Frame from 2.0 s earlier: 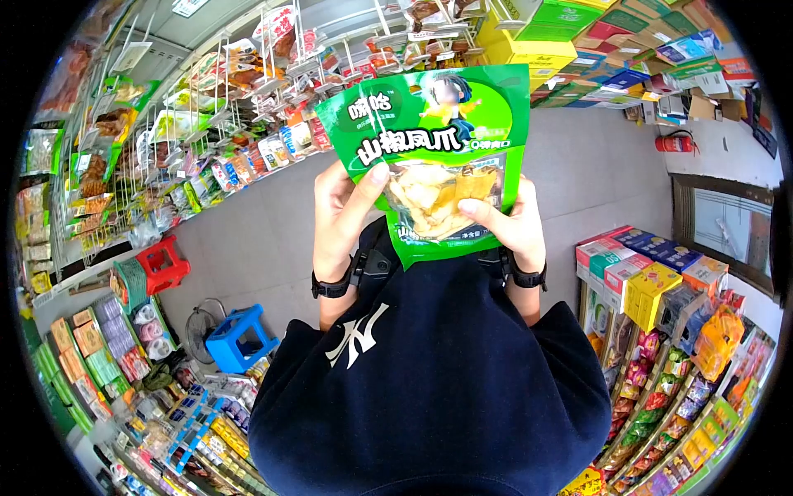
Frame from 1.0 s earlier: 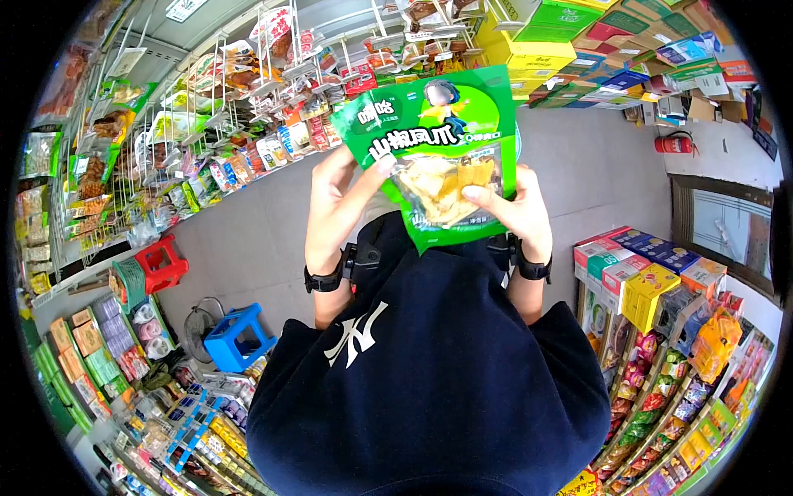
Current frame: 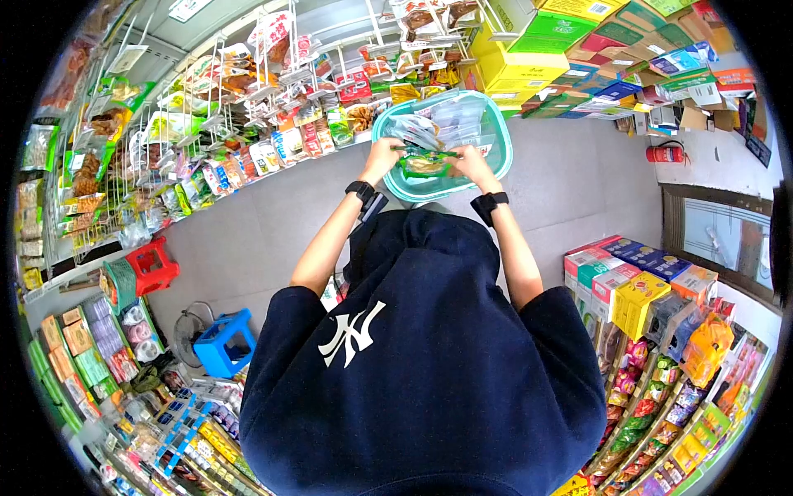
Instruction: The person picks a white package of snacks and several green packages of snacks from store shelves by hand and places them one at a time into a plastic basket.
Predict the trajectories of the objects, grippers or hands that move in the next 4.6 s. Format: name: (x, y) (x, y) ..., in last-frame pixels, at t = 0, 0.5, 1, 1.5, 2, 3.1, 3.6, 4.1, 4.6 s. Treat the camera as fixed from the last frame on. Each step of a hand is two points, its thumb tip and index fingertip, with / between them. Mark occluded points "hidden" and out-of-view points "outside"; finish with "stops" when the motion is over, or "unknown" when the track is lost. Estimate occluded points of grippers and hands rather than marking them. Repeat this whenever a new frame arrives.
green chicken feet snack package: (425, 162) (418, 161) (414, 157) stops
left hand: (405, 150)/(406, 144) (400, 166)/(400, 161) (403, 167)/(406, 166) (403, 163)/(404, 159) (400, 162)/(398, 152) (353, 270)/(351, 271) (329, 278)/(328, 279) (305, 290)/(306, 288) (301, 303)/(304, 301)
right hand: (448, 156)/(448, 156) (440, 171)/(438, 167) (443, 179)/(439, 179) (461, 190)/(458, 185) (457, 193)/(463, 180) (462, 177)/(462, 178) (447, 175)/(449, 173) (405, 193)/(413, 186) (350, 198)/(351, 198)

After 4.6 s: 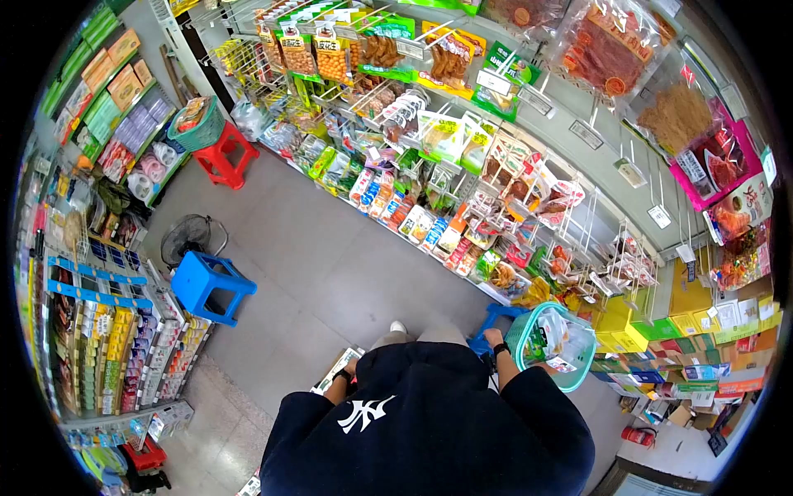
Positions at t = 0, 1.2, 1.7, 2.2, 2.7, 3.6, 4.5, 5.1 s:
green chicken feet snack package: (502, 82) (502, 82) (502, 82) (503, 82) (496, 89) (475, 116) (447, 136) (427, 139)
left hand: (369, 360)/(368, 359) (364, 199)/(366, 197) (397, 137)/(399, 132) (420, 126)/(424, 121) (423, 122)/(427, 117) (430, 122)/(436, 114) (425, 129)/(425, 126) (399, 135)/(393, 131)
right hand: (484, 331)/(483, 331) (499, 140)/(510, 130) (507, 107)/(531, 105) (500, 94)/(505, 90) (499, 98)/(501, 99) (481, 127)/(479, 128) (455, 149)/(456, 153) (411, 164)/(433, 155)

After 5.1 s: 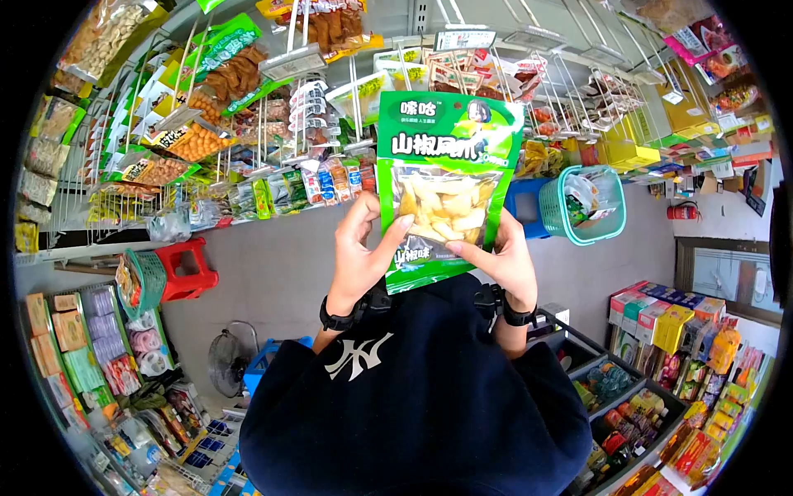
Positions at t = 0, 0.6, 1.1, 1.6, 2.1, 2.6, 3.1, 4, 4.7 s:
green chicken feet snack package: (441, 188) (430, 248) (402, 280) (395, 276) (380, 272) (433, 264) (517, 289) (609, 321) (633, 318)
left hand: (408, 216)/(394, 215) (393, 282)/(385, 266) (379, 319)/(379, 293) (370, 316)/(372, 295) (360, 314)/(361, 295) (387, 321)/(389, 306) (450, 328)/(456, 314) (560, 335)/(571, 314) (596, 339)/(601, 325)
right hand: (454, 242)/(462, 201) (435, 298)/(451, 257) (421, 330)/(422, 301) (414, 325)/(414, 302) (403, 319)/(401, 297) (439, 311)/(442, 291) (498, 336)/(505, 312) (561, 357)/(578, 339) (600, 351)/(606, 334)

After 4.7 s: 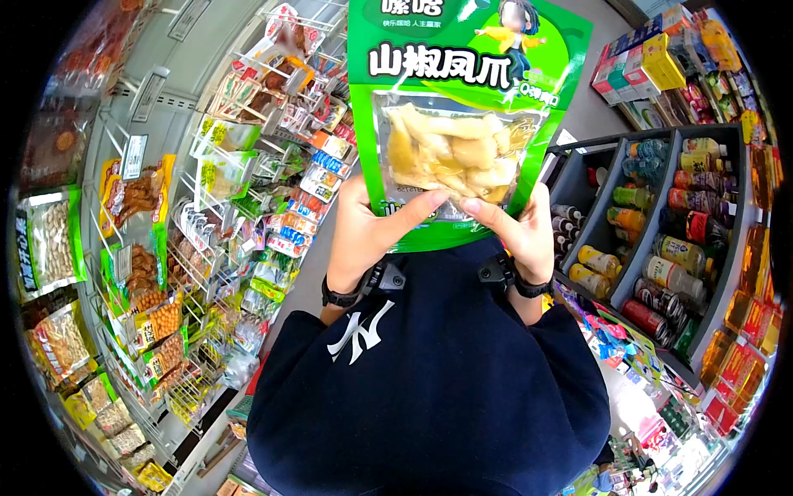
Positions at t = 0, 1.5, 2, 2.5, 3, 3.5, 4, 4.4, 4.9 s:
green chicken feet snack package: (456, 122) (601, 80) (631, 94) (644, 102) (645, 111) (650, 113) (640, 95) (637, 76) (633, 52)
left hand: (434, 199)/(431, 176) (603, 117)/(598, 104) (628, 115)/(618, 112) unknown
right hand: (470, 201)/(463, 172) (610, 144)/(601, 117) (636, 153)/(628, 129) (652, 156)/(644, 131) (650, 164)/(643, 140) (650, 164)/(642, 141) (644, 143)/(636, 122) (643, 122)/(634, 103) (641, 91)/(632, 76)

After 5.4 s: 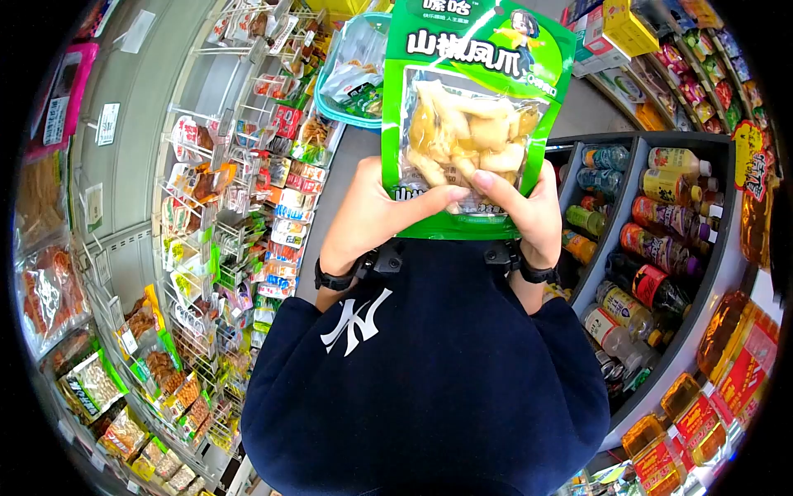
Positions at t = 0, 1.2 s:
green chicken feet snack package: (471, 114) (402, 29)
left hand: (456, 189)/(457, 168) (355, 72)/(375, 75)
right hand: (480, 176)/(472, 151) (411, 69)/(410, 54)

